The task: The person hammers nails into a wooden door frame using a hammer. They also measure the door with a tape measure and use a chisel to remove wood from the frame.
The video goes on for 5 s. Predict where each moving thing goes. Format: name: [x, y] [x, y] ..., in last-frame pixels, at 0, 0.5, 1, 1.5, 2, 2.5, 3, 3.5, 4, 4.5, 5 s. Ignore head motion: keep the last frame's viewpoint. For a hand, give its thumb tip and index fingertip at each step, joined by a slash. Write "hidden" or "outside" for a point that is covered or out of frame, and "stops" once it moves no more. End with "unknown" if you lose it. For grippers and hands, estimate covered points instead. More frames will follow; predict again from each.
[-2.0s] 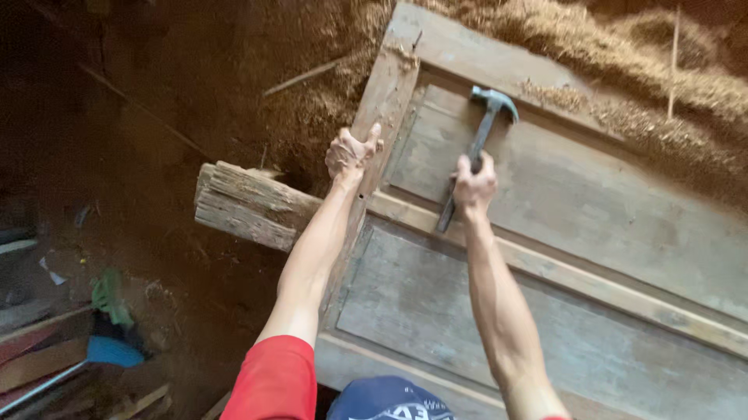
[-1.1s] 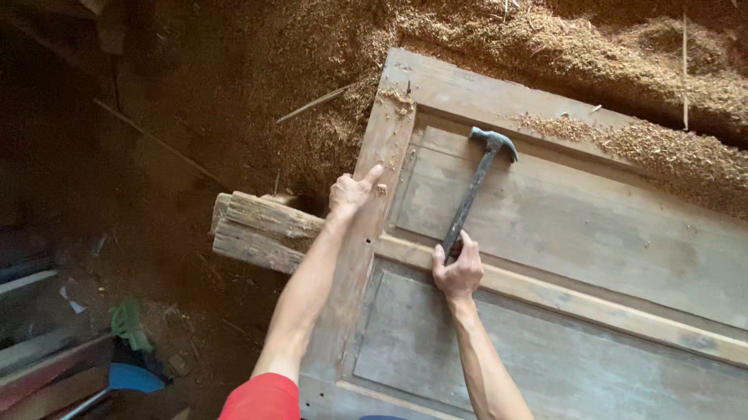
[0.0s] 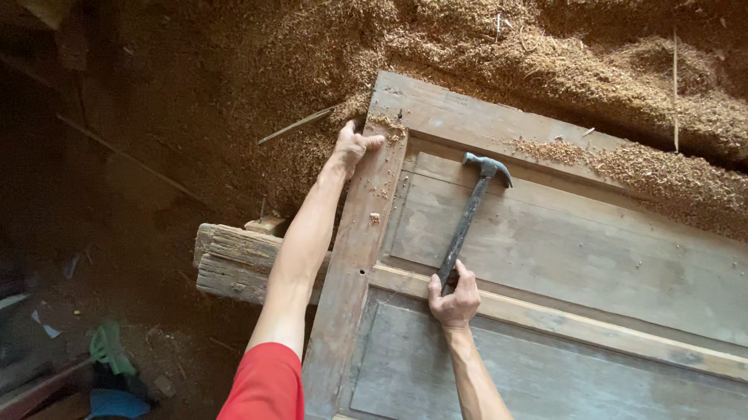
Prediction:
claw hammer with black handle: [470, 211] [470, 209] [468, 210] [470, 209] [473, 205] [473, 205] [473, 205] [473, 205] [490, 213] outside outside
long metal nail: [400, 114] [400, 114] [400, 114] [400, 114] hidden hidden hidden [404, 132] hidden hidden hidden
left hand: [382, 134]/[359, 121] [377, 120]/[360, 111] [375, 120]/[365, 111] [350, 120]/[345, 117] [366, 211]/[337, 199] [368, 221]/[335, 205] [369, 217]/[339, 217] [368, 219]/[339, 216] [334, 303]/[322, 293] [301, 417]/[281, 406] [301, 414]/[287, 397]
right hand: [435, 274]/[456, 259] [436, 273]/[457, 258] [435, 273]/[457, 258] [436, 273]/[457, 259] [450, 213]/[467, 200] [400, 108]/[402, 109] [400, 113]/[404, 107] [403, 135]/[412, 118] [486, 240]/[491, 236] outside outside

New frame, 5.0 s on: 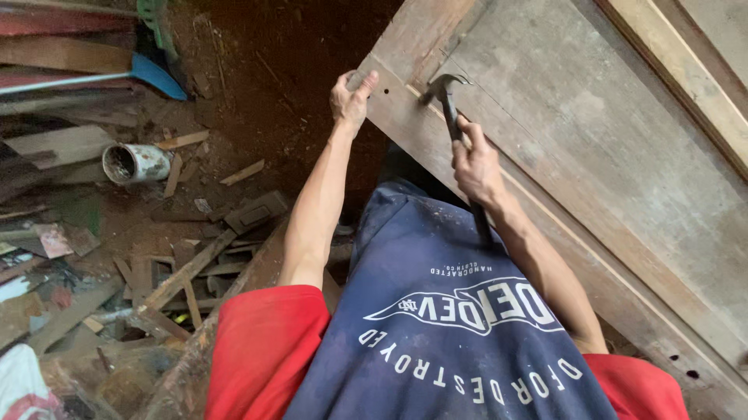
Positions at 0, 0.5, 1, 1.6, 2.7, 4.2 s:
claw hammer with black handle: [456, 134] [448, 133] [443, 94] [410, 104] [417, 122] [427, 132]
left hand: [376, 76]/[357, 73] [371, 53]/[370, 55] [344, 58]/[361, 59] [337, 42]/[355, 45] [365, 55]/[371, 64] [363, 47]/[368, 63]
right hand: [465, 136]/[465, 114] [445, 137]/[452, 115] [415, 103]/[407, 78] [408, 110]/[403, 86] [418, 145]/[415, 122] [422, 139]/[425, 113]

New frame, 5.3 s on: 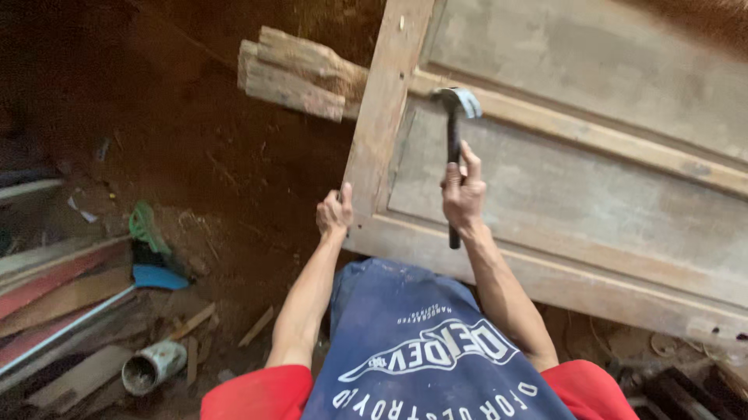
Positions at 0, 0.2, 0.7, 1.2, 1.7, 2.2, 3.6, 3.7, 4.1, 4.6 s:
claw hammer with black handle: [453, 146] [412, 135] [439, 157] [453, 164] [453, 164] [453, 164] [446, 160] [448, 173] [468, 24] outside
left hand: [348, 185]/[342, 194] [350, 185]/[343, 194] [353, 189]/[343, 195] [354, 187]/[345, 190] [353, 190]/[344, 195] [352, 190]/[342, 192] [396, 91]/[392, 97] stops
right hand: [450, 168]/[462, 147] [418, 148]/[422, 127] [443, 164]/[449, 151] [428, 69]/[436, 55] outside outside [448, 153]/[459, 131] [447, 152]/[455, 143] outside outside

